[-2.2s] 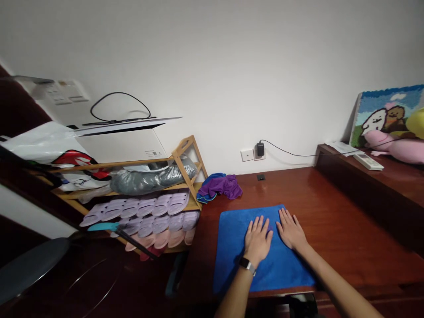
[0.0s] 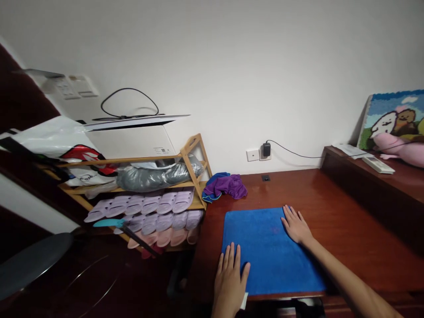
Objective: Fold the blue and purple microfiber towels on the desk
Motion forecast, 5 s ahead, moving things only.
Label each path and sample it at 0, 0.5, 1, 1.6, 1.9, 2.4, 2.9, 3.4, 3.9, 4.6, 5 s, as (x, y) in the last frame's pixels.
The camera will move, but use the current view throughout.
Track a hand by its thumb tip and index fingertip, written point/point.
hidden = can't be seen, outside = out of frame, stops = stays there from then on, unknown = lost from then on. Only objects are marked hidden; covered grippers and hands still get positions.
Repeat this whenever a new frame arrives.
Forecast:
left hand: (246, 263)/(239, 245) (278, 222)/(273, 212) (244, 220)/(239, 209) (243, 218)/(239, 208) (279, 221)/(275, 210) (240, 219)/(237, 208) (241, 219)/(238, 209) (276, 220)/(272, 209) (237, 226)/(240, 217) (231, 299)/(236, 270) (220, 305)/(229, 294)

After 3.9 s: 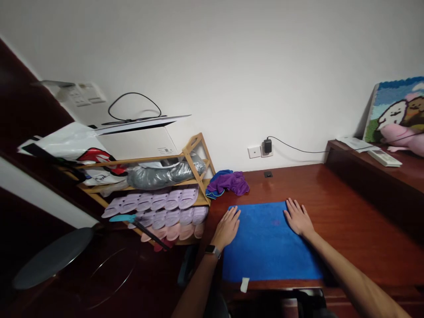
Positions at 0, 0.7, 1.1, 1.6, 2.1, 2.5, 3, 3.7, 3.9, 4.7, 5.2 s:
blue microfiber towel with white tag: (268, 239) (268, 239) (268, 239) (268, 239) (268, 239) (284, 261) (275, 185) (270, 231) (271, 241) stops
left hand: (239, 221)/(242, 212) (233, 287)/(238, 262) (222, 293)/(231, 283) (221, 285)/(229, 282) (223, 285)/(231, 285) (214, 234)/(221, 229) (229, 180)/(231, 180) (225, 273)/(235, 272) (220, 286)/(234, 282) (271, 216)/(266, 205) (242, 217)/(238, 207)
right hand: (286, 210)/(287, 200) (298, 255)/(296, 234) (330, 297)/(312, 278) (348, 297)/(328, 280) unknown

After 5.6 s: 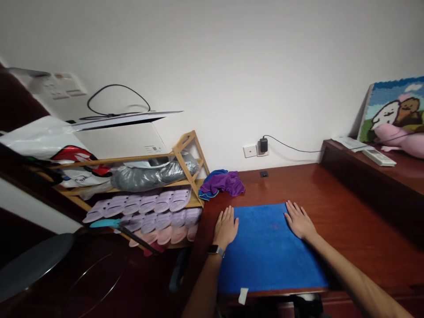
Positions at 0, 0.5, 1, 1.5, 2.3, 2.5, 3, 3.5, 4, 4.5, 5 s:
left hand: (238, 218)/(236, 207) (287, 217)/(279, 206) (241, 218)/(238, 207) (248, 204)/(250, 195) (264, 223)/(264, 211) (269, 221)/(268, 210) (273, 256)/(271, 233) (273, 258)/(271, 235) (289, 213)/(282, 202) (242, 207)/(238, 198) (249, 207)/(246, 196)
right hand: (285, 214)/(286, 203) (286, 215)/(285, 204) (285, 215)/(283, 203) (284, 227)/(285, 215) (300, 254)/(295, 240) (309, 270)/(299, 258) (292, 269)/(292, 244) (276, 210)/(278, 200) (279, 214)/(276, 202) (278, 210)/(279, 201) (279, 208)/(279, 198)

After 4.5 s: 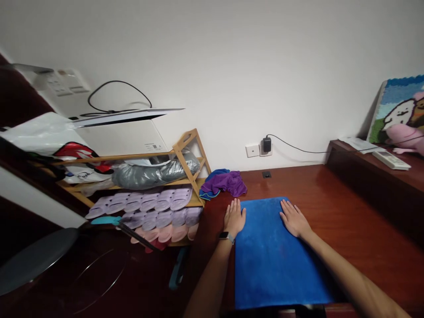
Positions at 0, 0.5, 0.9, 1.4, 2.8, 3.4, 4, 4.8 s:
left hand: (243, 208)/(239, 199) (251, 209)/(248, 196) (280, 212)/(273, 202) (245, 213)/(241, 203) (249, 231)/(245, 218) (291, 242)/(283, 225) (249, 250)/(243, 233) (271, 261)/(264, 239)
right hand: (280, 213)/(281, 202) (281, 210)/(282, 200) (282, 211)/(282, 200) (283, 209)/(284, 200) (288, 226)/(289, 213) (291, 233)/(291, 218) (295, 242)/(296, 225) (297, 251)/(297, 232)

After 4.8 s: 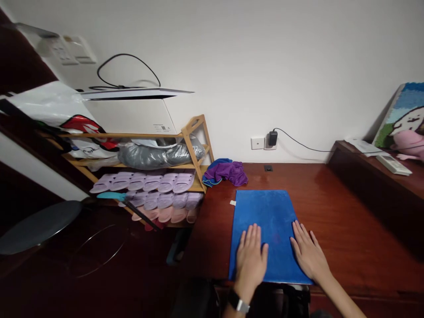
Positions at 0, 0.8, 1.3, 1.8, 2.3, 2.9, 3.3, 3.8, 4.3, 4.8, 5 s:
left hand: (266, 245)/(262, 226) (296, 258)/(291, 234) (248, 256)/(243, 235) (243, 256)/(239, 237) (294, 231)/(287, 216) (248, 227)/(244, 212) (273, 223)/(267, 210) (246, 212)/(243, 200) (244, 213)/(241, 201) (280, 210)/(273, 200) (253, 205)/(249, 195)
right hand: (291, 240)/(292, 224) (295, 255)/(293, 234) (294, 253)/(295, 233) (286, 228)/(289, 216) (289, 231)/(286, 216) (285, 223)/(288, 211) (284, 218)/(285, 207) (284, 218)/(286, 207) (280, 208)/(284, 198) stops

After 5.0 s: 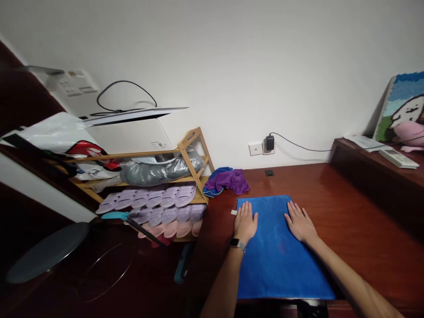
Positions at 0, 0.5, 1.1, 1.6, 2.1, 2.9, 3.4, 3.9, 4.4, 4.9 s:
left hand: (257, 213)/(252, 203) (247, 214)/(241, 204) (288, 206)/(281, 197) (247, 206)/(242, 196) (254, 205)/(250, 194) (249, 208)/(243, 199) (261, 209)/(257, 198) (260, 215)/(254, 204) (253, 215)/(247, 205) (284, 226)/(277, 213)
right hand: (285, 214)/(288, 203) (282, 207)/(285, 198) (283, 207)/(283, 198) (283, 206)/(285, 197) (282, 205)/(285, 195) (284, 205)/(286, 196) (286, 210)/(288, 201) (286, 210)/(289, 200) (288, 219)/(290, 208) (289, 220)/(290, 208)

